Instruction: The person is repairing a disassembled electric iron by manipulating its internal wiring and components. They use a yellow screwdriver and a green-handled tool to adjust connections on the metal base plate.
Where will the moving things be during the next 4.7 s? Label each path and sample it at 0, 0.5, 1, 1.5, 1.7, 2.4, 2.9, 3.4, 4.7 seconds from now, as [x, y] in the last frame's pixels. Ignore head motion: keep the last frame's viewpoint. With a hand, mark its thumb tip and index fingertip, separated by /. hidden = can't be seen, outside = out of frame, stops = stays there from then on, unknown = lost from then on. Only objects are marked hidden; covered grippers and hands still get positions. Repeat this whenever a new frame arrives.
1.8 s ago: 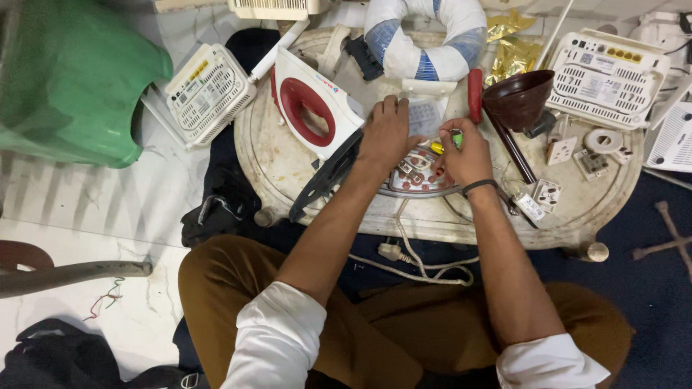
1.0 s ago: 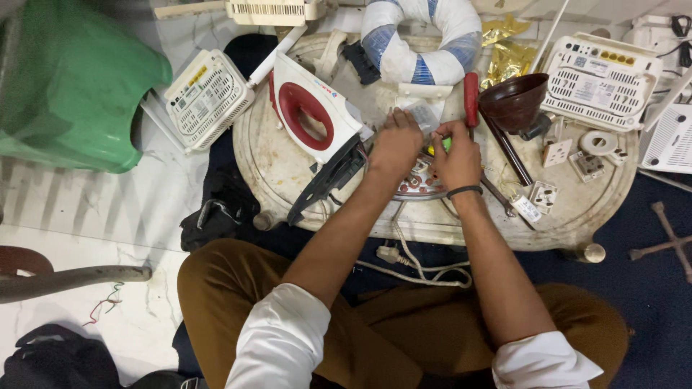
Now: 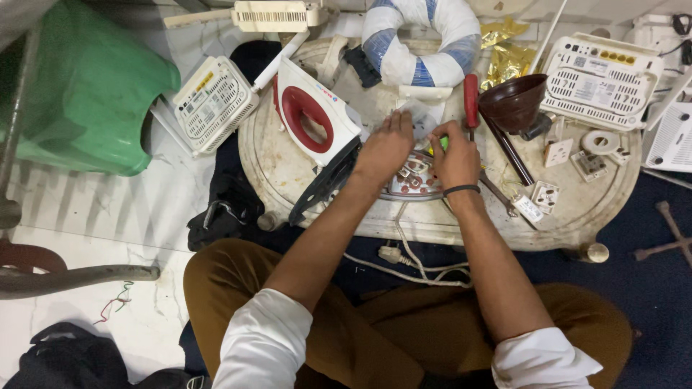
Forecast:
green-handled screwdriver: [443, 143] [449, 135] [429, 143] [437, 140] [443, 139] [433, 170] [414, 169] [413, 169] [425, 164]
clear plastic screwdriver bit case: [422, 119] [416, 123] [419, 119] [420, 115] [400, 124] stops
iron's metal base plate with wiring: [416, 177] [416, 177] [416, 177] [416, 177] [416, 177] [408, 167] [404, 177] stops
left hand: [403, 132]/[403, 110] [393, 121]/[400, 97] [404, 92]/[412, 79] [386, 137]/[415, 97] [385, 161]/[396, 141] [371, 178]/[374, 161] [372, 165]/[374, 162] [376, 169]/[378, 165] [380, 170]/[364, 156]
right hand: [430, 137]/[437, 133] [432, 130]/[436, 123] [413, 142]/[414, 130] [420, 135]/[421, 124] [427, 132]/[430, 124] [449, 140]/[435, 154] [392, 164]/[395, 162] [388, 171]/[390, 168] [408, 145]/[398, 149]

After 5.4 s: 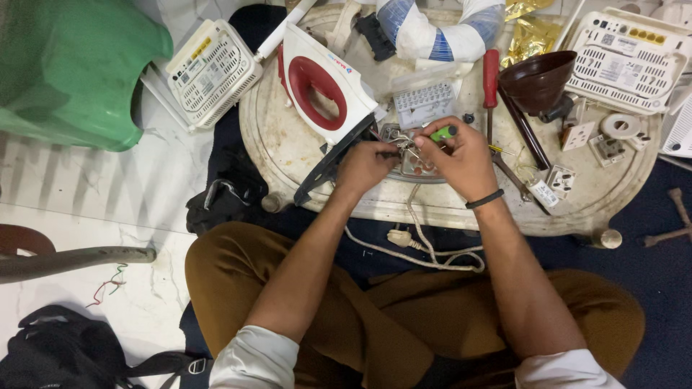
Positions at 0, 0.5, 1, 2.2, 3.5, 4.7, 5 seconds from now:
green-handled screwdriver: [439, 135] [438, 134] [434, 135] [433, 135] [436, 133] [441, 132] [425, 138]
right hand: [421, 141]/[426, 136] [419, 142]/[421, 136] [416, 144]/[416, 138] [414, 143]/[416, 137] [418, 141]/[419, 134] [421, 140]/[423, 134] [408, 146]/[413, 137]

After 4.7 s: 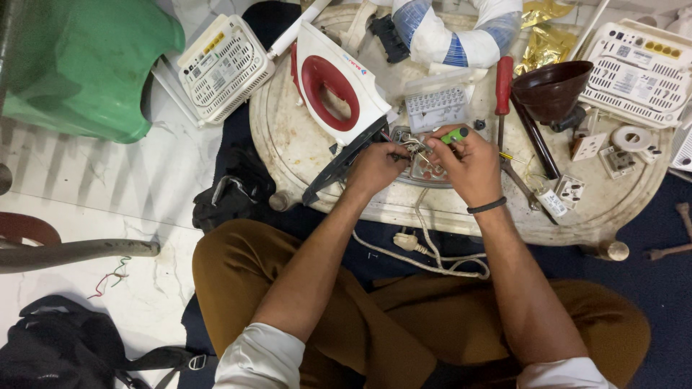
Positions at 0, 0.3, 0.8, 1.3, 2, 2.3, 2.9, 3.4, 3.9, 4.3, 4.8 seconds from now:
green-handled screwdriver: [452, 136] [436, 141] [429, 134] [419, 140] [421, 143] [418, 144] [411, 147] [413, 142] [415, 137] stops
iron's metal base plate with wiring: [429, 163] [425, 164] [427, 164] [429, 163] [433, 161] [434, 162] [432, 165] [444, 159] [435, 164] [428, 163] [428, 164]
left hand: [407, 166]/[406, 156] [407, 164]/[407, 155] [410, 156]/[410, 142] [413, 160]/[405, 143] [410, 162]/[409, 150] stops
right hand: [432, 143]/[434, 137] [419, 148]/[424, 139] [412, 143]/[417, 135] [427, 104]/[414, 131] [424, 99]/[429, 135] [400, 111]/[412, 143] [403, 123]/[405, 140] [396, 114]/[407, 148] [395, 113]/[403, 136] [397, 126]/[407, 114] [399, 141]/[400, 111]

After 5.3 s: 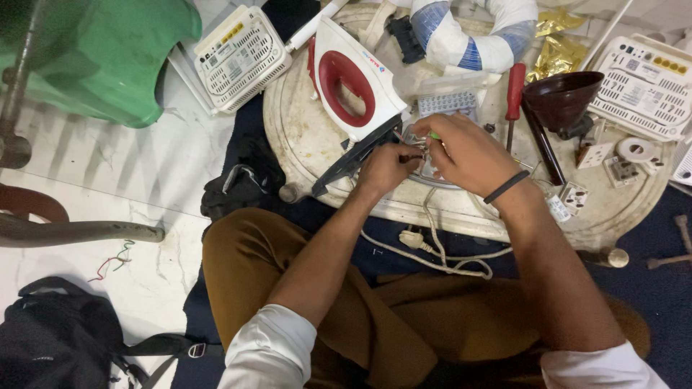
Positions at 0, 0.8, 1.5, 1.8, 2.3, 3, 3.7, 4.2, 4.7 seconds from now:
green-handled screwdriver: [434, 136] [510, 162] [452, 164] stops
iron's metal base plate with wiring: [432, 168] [447, 158] [440, 164] stops
left hand: [420, 164]/[421, 153] [413, 155]/[412, 150] [410, 152]/[409, 146] stops
right hand: [430, 142]/[421, 127] [518, 131]/[509, 121] [434, 166]/[443, 153] stops

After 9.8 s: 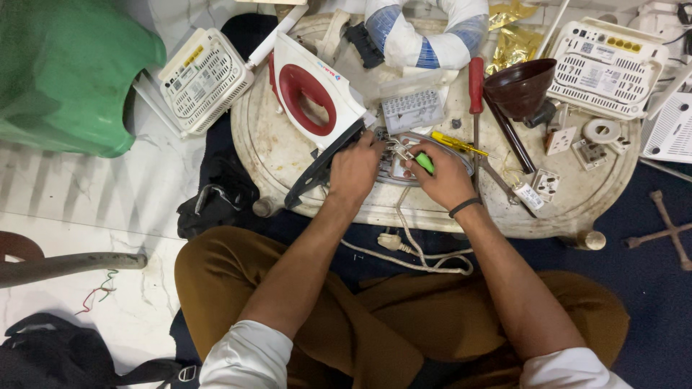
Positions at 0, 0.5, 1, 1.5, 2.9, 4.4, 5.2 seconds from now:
green-handled screwdriver: [425, 162] [425, 162] [424, 162] [424, 163] [428, 166] [425, 157] [400, 159]
left hand: [373, 155]/[379, 150] [372, 155]/[381, 147] [373, 155]/[382, 146] [374, 161]/[377, 152] [388, 165]/[386, 141] [394, 160]/[386, 145] [385, 164]/[389, 139]

